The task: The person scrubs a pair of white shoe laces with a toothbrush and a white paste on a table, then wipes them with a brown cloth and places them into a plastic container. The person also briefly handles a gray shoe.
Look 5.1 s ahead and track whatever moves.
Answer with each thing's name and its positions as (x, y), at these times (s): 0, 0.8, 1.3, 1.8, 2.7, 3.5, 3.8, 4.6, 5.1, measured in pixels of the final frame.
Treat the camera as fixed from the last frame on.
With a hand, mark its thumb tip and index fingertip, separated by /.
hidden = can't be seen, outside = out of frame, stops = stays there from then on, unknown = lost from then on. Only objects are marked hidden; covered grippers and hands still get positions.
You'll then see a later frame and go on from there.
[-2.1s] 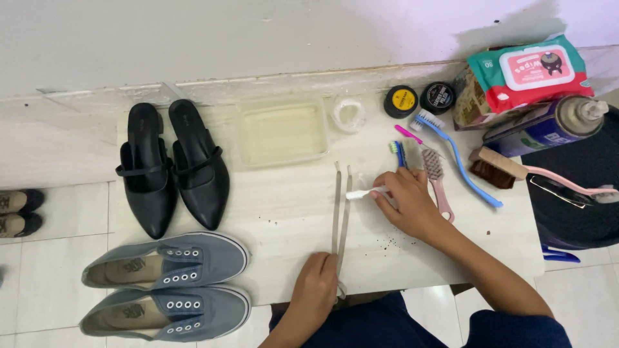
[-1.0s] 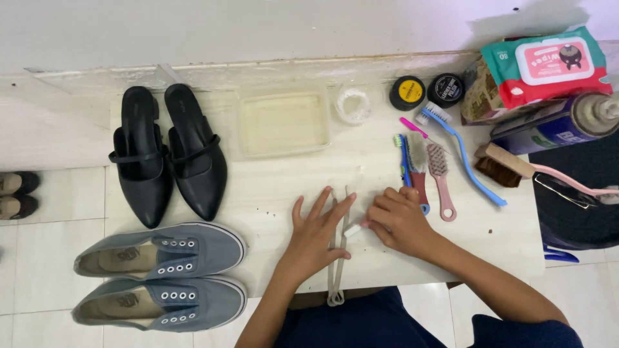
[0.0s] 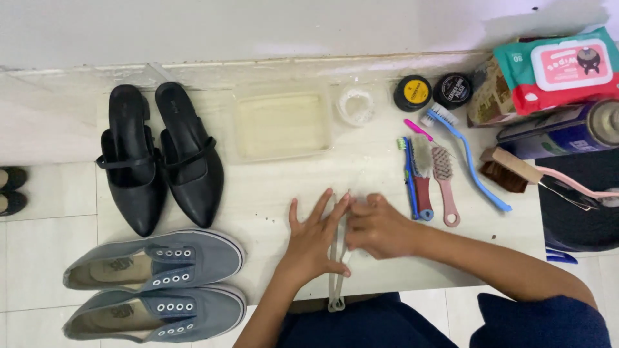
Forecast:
white toothbrush: (348, 251) (344, 251) (347, 231) (351, 215) (346, 255) (346, 257) (347, 252) (348, 249) (391, 153)
right hand: (346, 229)/(356, 233) (346, 224)/(351, 233) (352, 215)/(359, 224) (352, 210)/(359, 219) (352, 233)/(350, 242) (351, 237)/(354, 245) (350, 232)/(354, 240) (353, 228)/(354, 238) (389, 147)/(400, 156)

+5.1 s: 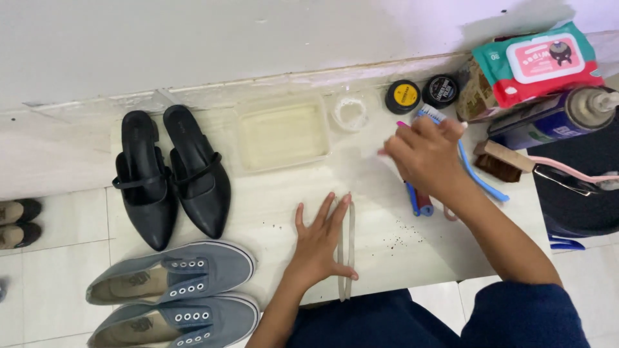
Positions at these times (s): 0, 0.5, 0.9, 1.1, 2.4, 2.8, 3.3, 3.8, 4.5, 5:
white toothbrush: (385, 152) (354, 105) (381, 119) (365, 195) (357, 201) (355, 209) (355, 221) (353, 213) (355, 203) (357, 198)
left hand: (366, 285)/(348, 199) (354, 236)/(332, 193) (358, 236)/(349, 197) (362, 237)/(350, 189) (369, 258)/(345, 186) stops
right hand: (383, 147)/(394, 154) (365, 91)/(364, 101) (388, 103)/(407, 112) (361, 170)/(381, 174) (353, 183)/(375, 191) (348, 188)/(370, 194) (345, 197)/(366, 201) (350, 194)/(369, 195) (346, 191)/(366, 193) (353, 180)/(374, 188)

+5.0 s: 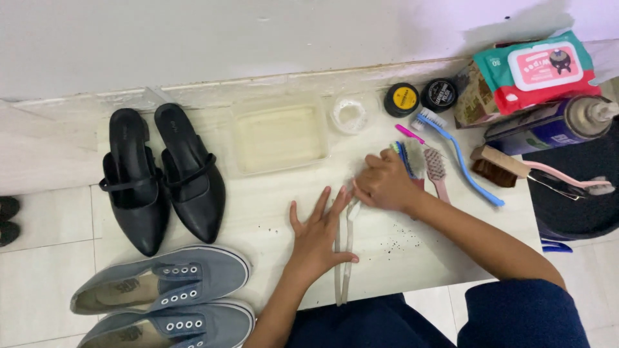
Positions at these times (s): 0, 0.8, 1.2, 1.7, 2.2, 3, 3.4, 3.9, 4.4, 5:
white toothbrush: (355, 201) (367, 112) (355, 112) (355, 209) (338, 228) (340, 227) (340, 235) (339, 249) (338, 241) (337, 240)
left hand: (366, 264)/(343, 190) (362, 262)/(336, 197) (341, 255)/(330, 206) (346, 268)/(337, 196) (346, 279)/(329, 192) stops
right hand: (352, 184)/(372, 191) (369, 95)/(385, 102) (361, 100)/(366, 102) (352, 206)/(361, 195) (338, 218)/(345, 215) (339, 216)/(348, 216) (338, 224)/(345, 223) (343, 230)/(350, 231) (344, 225)/(353, 227) (341, 223)/(351, 223)

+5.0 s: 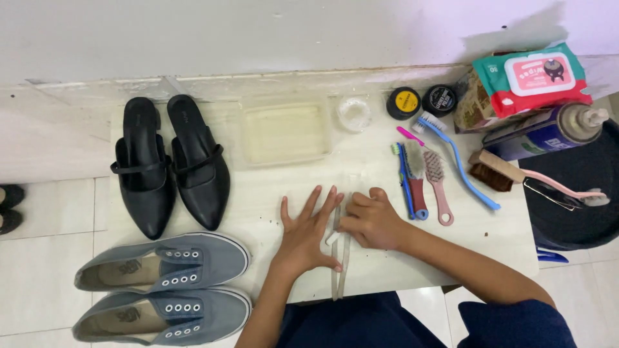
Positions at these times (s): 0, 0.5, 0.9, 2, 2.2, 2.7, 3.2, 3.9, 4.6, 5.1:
white toothbrush: (337, 234) (335, 233) (345, 198) (369, 106) (353, 110) (375, 156) (346, 202) (347, 198) (343, 200) (343, 201)
left hand: (345, 276)/(333, 188) (344, 274)/(334, 187) (343, 273)/(333, 188) (344, 273)/(333, 189) (349, 253)/(324, 187) (346, 227)/(343, 204) (346, 231)/(337, 197) (345, 228)/(336, 195) stops
right hand: (342, 217)/(351, 218) (342, 212)/(351, 216) (347, 190)/(357, 193) (372, 103)/(383, 107) (362, 95)/(361, 100) (376, 156)/(384, 152) (347, 196)/(357, 191) (345, 196)/(354, 192) (337, 198)/(348, 196) (337, 195)/(347, 197)

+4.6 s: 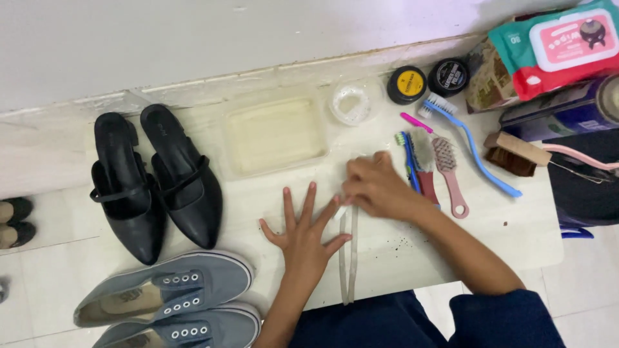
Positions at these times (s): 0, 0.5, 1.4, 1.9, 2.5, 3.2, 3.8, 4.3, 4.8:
white toothbrush: (343, 208) (343, 210) (336, 225) (379, 99) (379, 106) (347, 224) (346, 243) (350, 219) (345, 239)
left hand: (351, 235)/(337, 200) (351, 233)/(335, 200) (351, 233)/(337, 200) (351, 238)/(332, 197) (352, 275)/(343, 221) (356, 290)/(339, 213) (354, 292)/(340, 213) (351, 299)/(339, 213) (350, 296)/(339, 212)
right hand: (337, 206)/(349, 204) (336, 205)/(347, 205) (337, 207)/(342, 207) (385, 87)/(407, 99) (424, 94)/(401, 105) (342, 202)/(359, 208) (341, 214)/(358, 218) (343, 205)/(360, 210) (335, 221)/(354, 222)

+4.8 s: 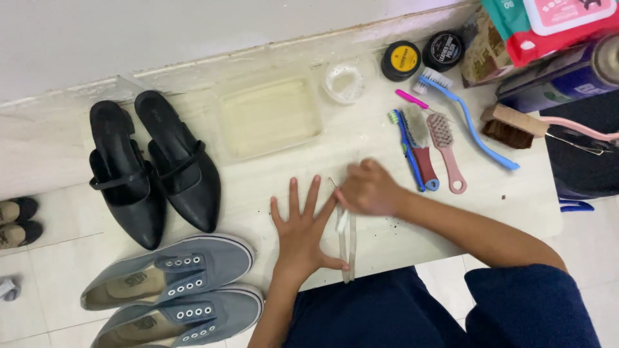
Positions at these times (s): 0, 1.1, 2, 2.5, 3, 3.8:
white toothbrush: (343, 217) (346, 215) (370, 209) (361, 220) (359, 242) (393, 168)
left hand: (350, 273)/(336, 190) (352, 272)/(336, 192) (372, 268)/(358, 199) (368, 277)/(356, 200) (367, 277)/(356, 200) (364, 277)/(339, 211)
right hand: (332, 199)/(352, 200) (332, 203)/(351, 201) (363, 184)/(384, 191) (352, 203)/(369, 205) (348, 214)/(368, 216) (407, 167)/(410, 168)

